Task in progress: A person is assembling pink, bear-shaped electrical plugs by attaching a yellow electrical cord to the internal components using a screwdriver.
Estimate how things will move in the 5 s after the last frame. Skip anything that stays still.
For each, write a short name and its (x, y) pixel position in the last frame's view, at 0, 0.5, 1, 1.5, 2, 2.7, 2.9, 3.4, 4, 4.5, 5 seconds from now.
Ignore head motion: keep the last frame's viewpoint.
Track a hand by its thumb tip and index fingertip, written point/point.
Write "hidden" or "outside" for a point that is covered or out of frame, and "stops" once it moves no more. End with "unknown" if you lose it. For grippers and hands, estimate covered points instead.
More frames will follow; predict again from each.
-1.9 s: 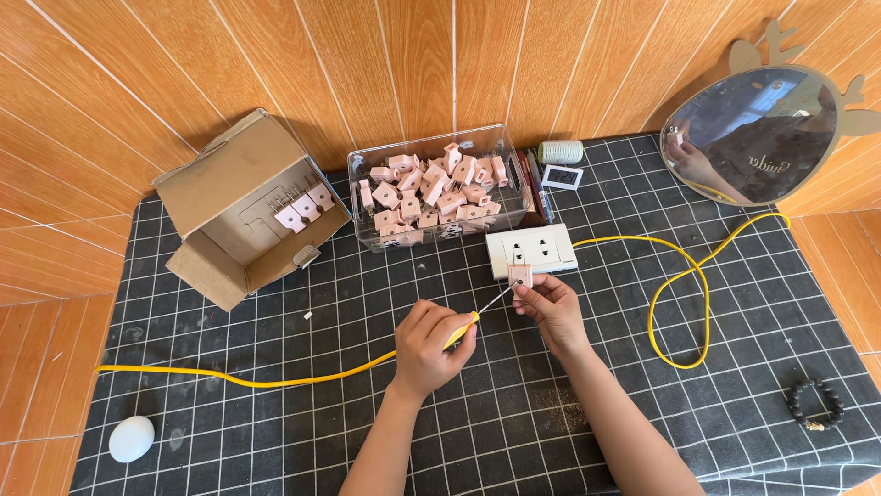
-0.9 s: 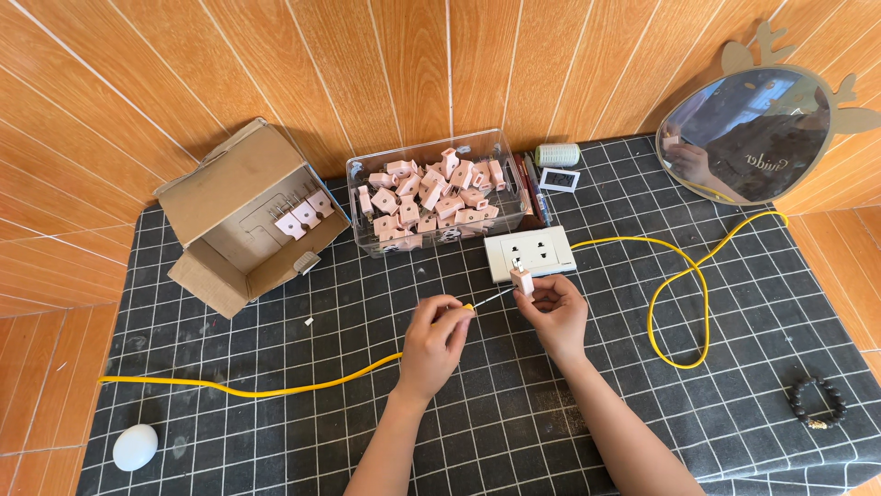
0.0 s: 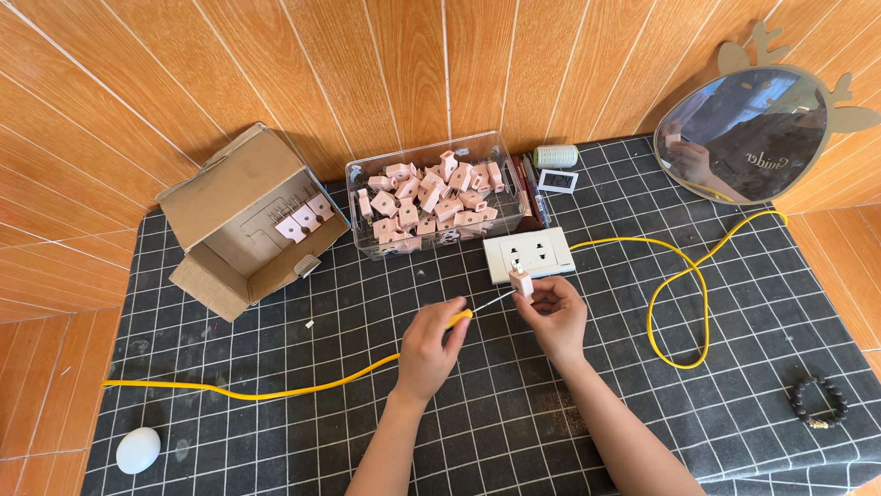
pink bear-shaped plug: (522, 282) (524, 281) (523, 282) (521, 282) (523, 281) (521, 282) (525, 280) (525, 281) (524, 282) (536, 279) (540, 278)
yellow-handled screwdriver: (467, 314) (468, 313) (466, 310) (466, 315) (469, 312) (468, 317) (474, 314) (472, 316) (471, 318) (481, 318) (493, 329)
left hand: (465, 319)/(466, 299) (461, 319)/(462, 300) (463, 318)/(473, 305) (457, 317)/(454, 295) (459, 322)/(473, 307) (462, 319)/(463, 298) (472, 322)/(481, 306) (465, 322)/(462, 298) (466, 322)/(467, 298) (467, 321)/(476, 315) (496, 337)/(501, 319)
right hand: (514, 298)/(531, 286) (515, 297)/(531, 286) (515, 296)/(531, 286) (514, 298)/(530, 287) (517, 296)/(533, 286) (518, 296)/(533, 284) (519, 294)/(534, 283) (520, 294)/(535, 284) (519, 294)/(535, 284) (529, 292)/(545, 283) (535, 292)/(546, 286)

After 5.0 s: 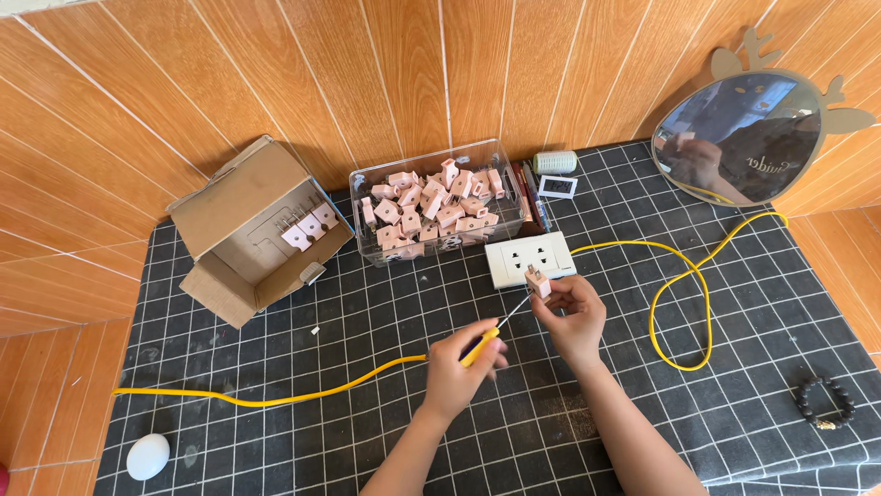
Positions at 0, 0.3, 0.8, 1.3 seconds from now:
left hand: (496, 341)/(500, 323) (486, 332)/(518, 337) (506, 350)/(508, 328) (500, 340)/(520, 318)

